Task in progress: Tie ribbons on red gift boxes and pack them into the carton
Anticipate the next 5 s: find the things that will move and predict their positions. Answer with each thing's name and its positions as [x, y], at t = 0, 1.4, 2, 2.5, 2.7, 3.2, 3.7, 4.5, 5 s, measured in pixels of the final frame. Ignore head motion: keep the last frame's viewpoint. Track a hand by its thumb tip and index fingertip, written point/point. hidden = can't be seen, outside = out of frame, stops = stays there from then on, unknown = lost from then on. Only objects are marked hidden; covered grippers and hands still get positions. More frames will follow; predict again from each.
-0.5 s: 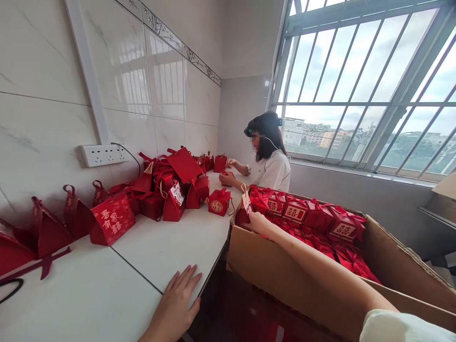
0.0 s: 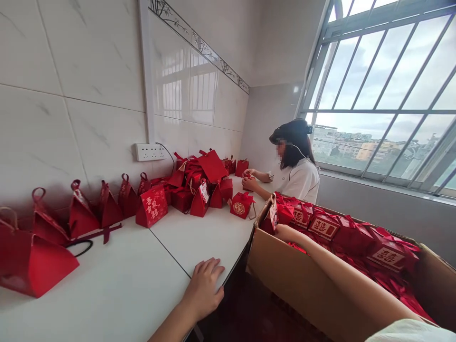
right hand: [270, 227]/[274, 236] [43, 333]/outside [54, 313]/[36, 323] [48, 319]/[39, 324] [50, 317]/[41, 322] [49, 316]/[66, 280] [47, 314]/[66, 286] [44, 317]/[68, 296] [42, 319]/[68, 298]

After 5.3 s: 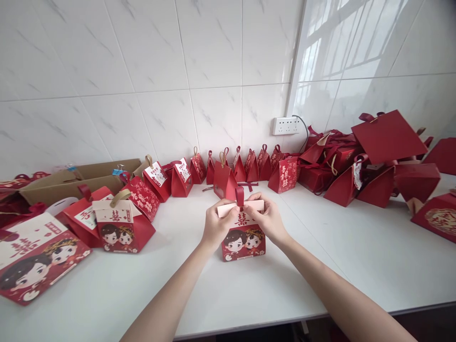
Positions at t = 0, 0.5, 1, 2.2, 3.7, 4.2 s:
red gift box with cartoon couple and red ribbon: [243, 233] [243, 233] [243, 233] [235, 206] [237, 197] [239, 200]
left hand: [238, 207]/[237, 210] [238, 206]/[238, 210] [237, 202]/[237, 206] [209, 198]/[221, 198] [223, 199]/[227, 203] [223, 201]/[224, 202]
right hand: [244, 205]/[249, 205] [243, 205]/[249, 205] [242, 205]/[248, 205] [246, 202]/[241, 206] [249, 198]/[251, 213] [258, 193]/[244, 200]

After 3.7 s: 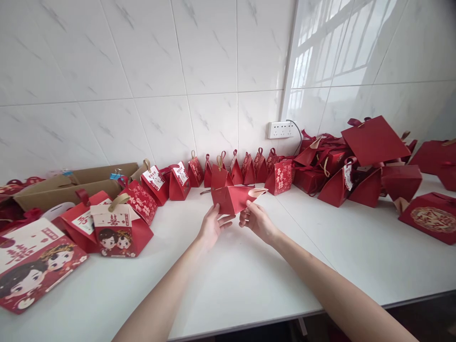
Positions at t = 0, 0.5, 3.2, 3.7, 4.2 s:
red gift box with cartoon couple and red ribbon: [234, 199] [236, 202] outside outside hidden
right hand: [246, 200]/[248, 215] [254, 195]/[241, 202] outside unknown

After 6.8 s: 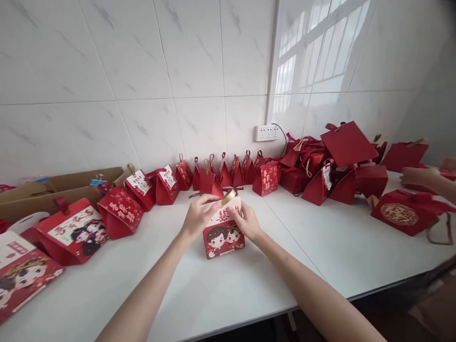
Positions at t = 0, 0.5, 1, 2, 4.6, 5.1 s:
left hand: [221, 202]/[220, 201] [227, 196]/[223, 204] [225, 195]/[218, 212] [223, 195]/[225, 205] [225, 205]/[222, 209] [225, 211]/[224, 209]

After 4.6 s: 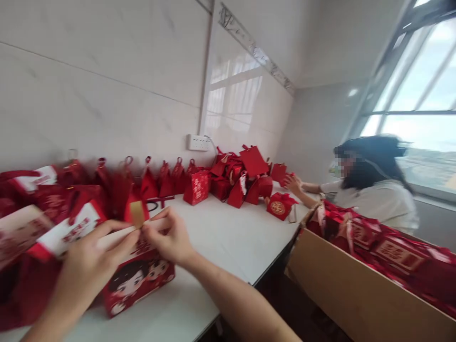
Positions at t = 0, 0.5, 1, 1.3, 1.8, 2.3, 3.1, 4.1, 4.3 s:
red gift box with cartoon couple and gold ribbon: [137, 270] [140, 271] [140, 273] [139, 274] [140, 273] [137, 273] [143, 266] [222, 286] [233, 288]
left hand: [140, 227]/[135, 234] [140, 235]/[138, 233] [140, 236]/[142, 237] [138, 237]/[141, 240] [141, 237]/[142, 237] [142, 238]/[143, 240] [115, 238]/[140, 237] [154, 260]/[145, 280] [150, 255]/[143, 276]
right hand: [143, 228]/[156, 224] [144, 230]/[158, 230] [147, 231]/[158, 231] [147, 232]/[158, 231] [145, 232]/[158, 233] [147, 233]/[156, 231] [157, 240]/[160, 216] [250, 266]/[225, 276] [254, 272]/[234, 277]

